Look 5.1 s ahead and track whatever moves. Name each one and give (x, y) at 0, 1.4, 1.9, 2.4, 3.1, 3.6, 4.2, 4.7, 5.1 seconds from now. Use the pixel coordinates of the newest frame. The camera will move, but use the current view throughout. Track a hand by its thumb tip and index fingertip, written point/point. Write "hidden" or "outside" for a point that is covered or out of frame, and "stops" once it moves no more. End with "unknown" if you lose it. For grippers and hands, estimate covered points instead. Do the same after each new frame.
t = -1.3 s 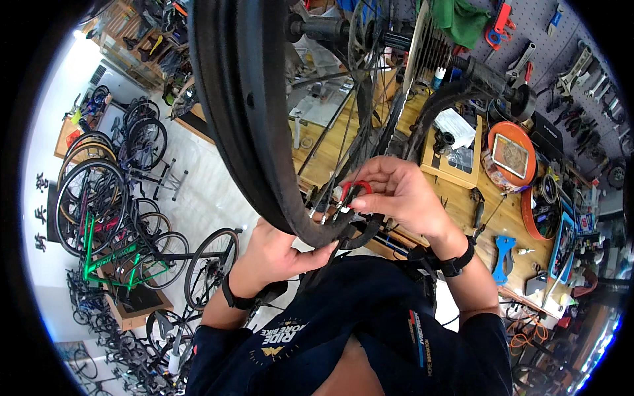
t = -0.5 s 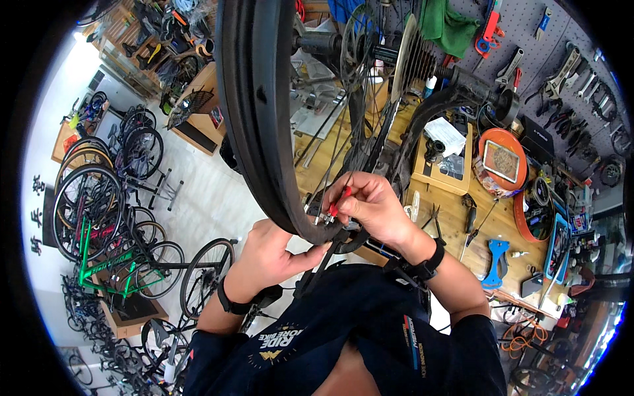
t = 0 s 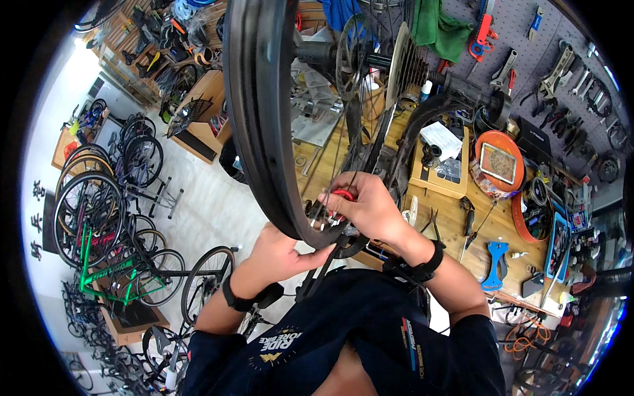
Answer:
red spoke wrench: (340, 198) (328, 202) (334, 203) (349, 194) (343, 206) (403, 162) (340, 202) (338, 199) (341, 203)
black bicycle wheel without tire: (309, 117) (317, 119) (317, 119) (306, 121) (306, 116) (299, 124) (303, 125) (302, 129) (304, 123)
left hand: (327, 248)/(324, 228) (315, 246)/(308, 224) (317, 251)/(311, 228) (326, 253)/(317, 223) (305, 231)/(283, 203) (320, 251)/(304, 226) (322, 252)/(311, 229) stops
right hand: (323, 198)/(327, 193) (321, 192)/(310, 174) (340, 203)/(329, 200) (339, 195)/(352, 184) (338, 214)/(332, 210) (382, 165)/(385, 165) (340, 209)/(323, 197) (331, 205)/(317, 196) (330, 212)/(323, 197)

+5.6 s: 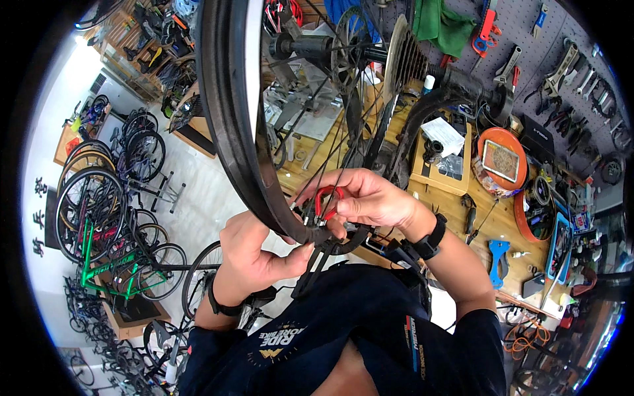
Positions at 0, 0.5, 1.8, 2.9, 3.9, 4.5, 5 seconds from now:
black bicycle wheel without tire: (292, 117) (296, 118) (301, 115) (312, 116) (310, 122) (302, 118) (299, 115)
left hand: (314, 248)/(294, 222) (312, 248)/(295, 224) (298, 237)/(286, 208) (312, 244)/(304, 225) (328, 244)/(322, 226) (327, 243)/(325, 214) (330, 244)/(326, 225)
right hand: (339, 206)/(304, 189) (325, 219)/(319, 204) (341, 213)/(314, 197) (327, 209)/(326, 203) (345, 200)/(320, 183) (331, 200)/(316, 193) (339, 206)/(312, 194)

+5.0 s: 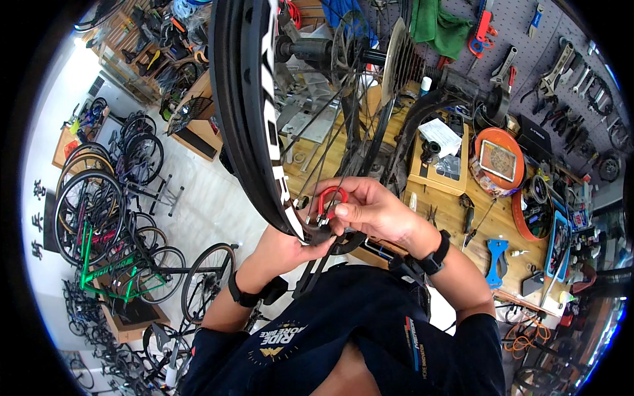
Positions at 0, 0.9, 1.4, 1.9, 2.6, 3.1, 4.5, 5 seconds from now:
red spoke wrench: (331, 202) (335, 199) (331, 195) (347, 202) (330, 200) (326, 201) (329, 200) (339, 194)
black bicycle wheel without tire: (299, 117) (317, 120) (310, 127) (306, 129) (301, 126) (304, 120) (302, 121) (297, 121)
left hand: (330, 244)/(327, 225) (316, 243)/(306, 208) (317, 238)/(303, 218) (324, 243)/(314, 220) (327, 243)/(313, 223) (324, 245)/(306, 221) (301, 218)/(280, 174) (315, 245)/(306, 221)
right hand: (340, 205)/(313, 194) (332, 194)/(345, 201) (339, 182)/(349, 189) (346, 196)/(337, 189) (346, 199)/(318, 187) (347, 202)/(310, 189) (344, 209)/(317, 197) (323, 201)/(336, 192)

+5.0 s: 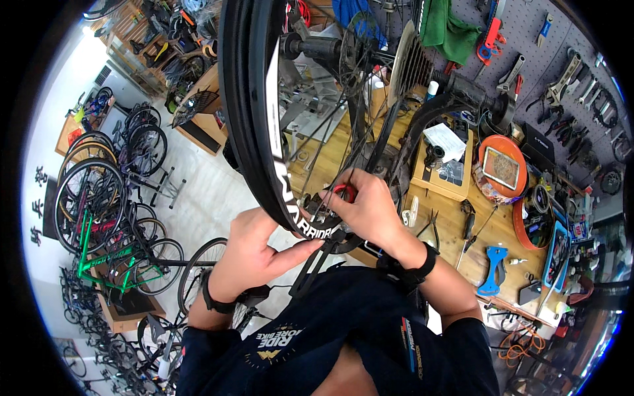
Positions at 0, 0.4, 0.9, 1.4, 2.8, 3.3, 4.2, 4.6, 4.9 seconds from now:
red spoke wrench: (343, 193) (349, 186) (373, 164) (344, 201) (335, 202) (342, 192) (334, 184) (334, 189) (334, 194)
black bicycle wheel without tire: (305, 117) (305, 114) (302, 117) (298, 119) (305, 116) (305, 118) (318, 118) (313, 119) (310, 118)
left hand: (317, 243)/(309, 218) (317, 239)/(309, 217) (322, 242)/(318, 216) (327, 244)/(317, 218) (326, 244)/(317, 219) (334, 241)/(326, 219) (317, 240)/(307, 201) (322, 244)/(313, 213) (325, 244)/(319, 214)
right hand: (326, 199)/(340, 191) (354, 189)/(344, 177) (378, 162)/(374, 151) (350, 195)/(341, 186) (344, 202)/(328, 196) (327, 190)/(338, 188) (323, 189)/(320, 180) (312, 201)/(308, 199) (313, 205)/(311, 197)

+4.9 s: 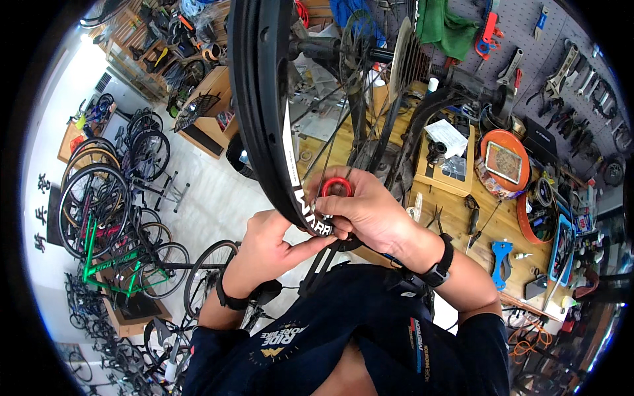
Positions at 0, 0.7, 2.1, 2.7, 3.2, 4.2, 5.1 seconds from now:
black bicycle wheel without tire: (309, 117) (318, 103) (344, 51) (318, 113) (315, 110) (297, 121) (315, 115)
left hand: (329, 240)/(321, 210) (324, 237)/(305, 211) (327, 243)/(315, 214) (340, 240)/(332, 219) (337, 241)/(329, 221) (319, 241)/(314, 215) (329, 241)/(322, 218)
right hand: (315, 202)/(313, 194) (356, 193)/(314, 167) (336, 187)/(331, 191) (335, 197)/(329, 192) (339, 210)/(332, 202) (336, 200)/(324, 185) (331, 189)/(347, 193)

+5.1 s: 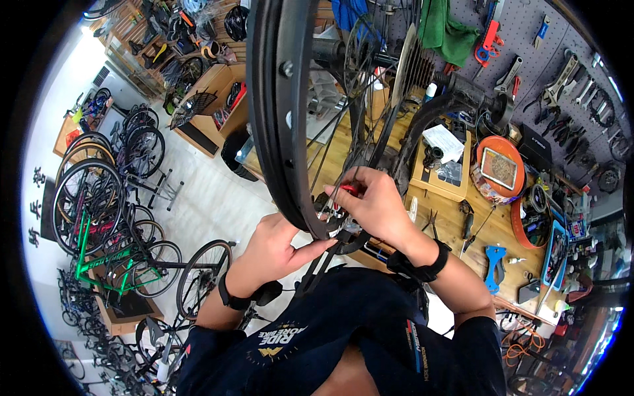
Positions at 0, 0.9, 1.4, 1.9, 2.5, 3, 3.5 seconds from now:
red spoke wrench: (347, 191) (343, 206) (344, 198) (338, 197) (352, 218) (343, 187) hidden
black bicycle wheel without tire: (319, 117) (314, 120) (316, 120) (321, 120) (369, 83) (383, 82) (359, 87)
left hand: (329, 243)/(323, 220) (336, 243)/(331, 224) (336, 243)/(329, 226) (337, 244)/(332, 220) (341, 238)/(341, 217) (322, 239)/(316, 213) (316, 226)/(312, 192)
right hand: (332, 192)/(347, 196) (343, 197)/(348, 184) (345, 190)/(352, 178) (354, 186)/(332, 173) (336, 191)/(336, 194) (331, 189)/(335, 186) (334, 193)/(328, 189)

